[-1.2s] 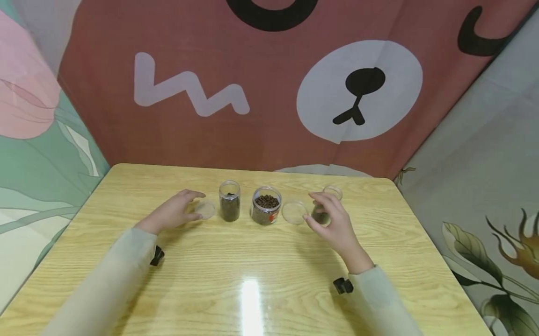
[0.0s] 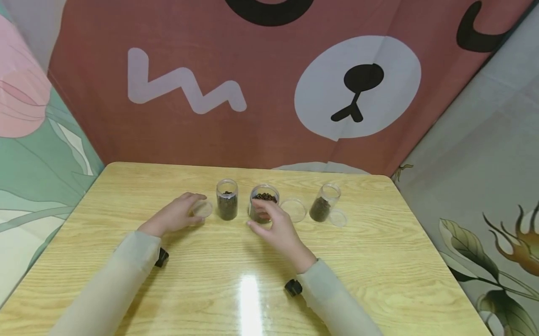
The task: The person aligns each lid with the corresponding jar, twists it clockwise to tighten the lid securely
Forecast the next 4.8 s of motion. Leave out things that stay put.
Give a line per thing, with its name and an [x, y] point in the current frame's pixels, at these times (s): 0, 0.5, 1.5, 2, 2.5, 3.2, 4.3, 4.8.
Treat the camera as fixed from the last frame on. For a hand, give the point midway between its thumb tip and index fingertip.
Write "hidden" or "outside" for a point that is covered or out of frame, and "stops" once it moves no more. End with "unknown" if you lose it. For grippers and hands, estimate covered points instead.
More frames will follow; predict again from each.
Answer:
right hand: [251, 212] [242, 210] [234, 202] [232, 200] [230, 196] [229, 197] [228, 205] [229, 209]

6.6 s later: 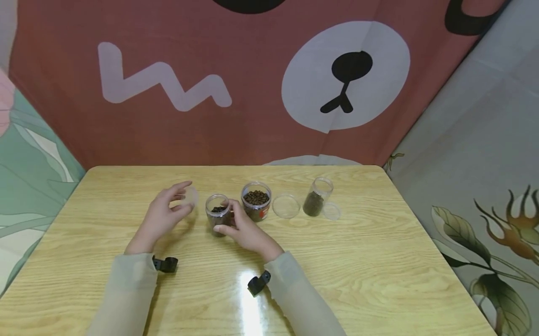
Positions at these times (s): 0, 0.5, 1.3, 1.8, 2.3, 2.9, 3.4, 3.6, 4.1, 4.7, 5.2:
small translucent round lid: [190, 197] [189, 193] [185, 190] [188, 192] [196, 195] [198, 196] [201, 199] [203, 200] [213, 207] [217, 208] [218, 209]
left hand: [194, 193] [193, 189] [186, 188] [186, 196] [196, 203] [198, 205] [200, 207] [202, 209] [212, 214] [218, 218] [217, 218]
right hand: [220, 214] [221, 214] [221, 220] stops

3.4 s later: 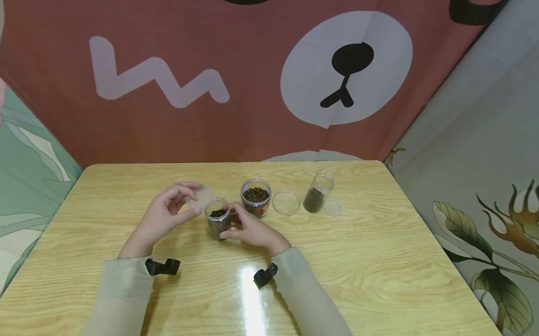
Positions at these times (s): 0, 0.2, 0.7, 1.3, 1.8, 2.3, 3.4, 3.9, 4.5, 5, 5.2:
small translucent round lid: [200, 197] [202, 198] [212, 205] [216, 206] stops
left hand: [199, 206] [201, 207] [211, 213] [218, 216] [216, 216] [216, 216] [220, 208] stops

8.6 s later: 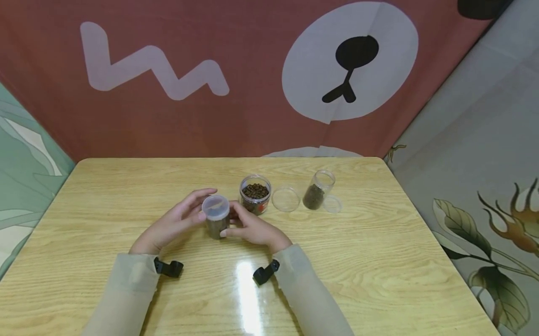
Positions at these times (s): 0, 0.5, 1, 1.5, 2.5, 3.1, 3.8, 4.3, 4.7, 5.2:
tall clear jar of dark tea leaves: [217, 217] [217, 218] [217, 218] [217, 218] [217, 217] [216, 217] [211, 211] [206, 203] [201, 198] [199, 194]
small translucent round lid: [216, 205] [215, 206] [216, 206] [216, 206] [216, 206] [215, 205] [208, 199] [203, 191] [198, 186] [196, 181]
left hand: [213, 202] [214, 206] [214, 205] [215, 207] [215, 207] [212, 206] [204, 199] [198, 193] [192, 187] [189, 184]

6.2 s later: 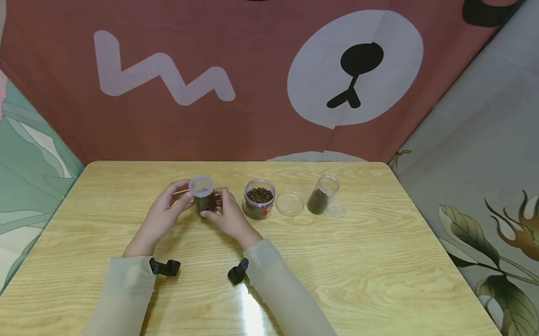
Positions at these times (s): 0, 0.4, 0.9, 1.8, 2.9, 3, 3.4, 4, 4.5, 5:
left hand: [194, 188] [194, 186] [191, 184] [191, 189] [207, 196] [209, 197] [221, 202] [237, 206] [242, 202] [249, 196]
right hand: [208, 202] [210, 202] [215, 206] [228, 228] [259, 229] [263, 227] [273, 216] [280, 203] [283, 197] [283, 195]

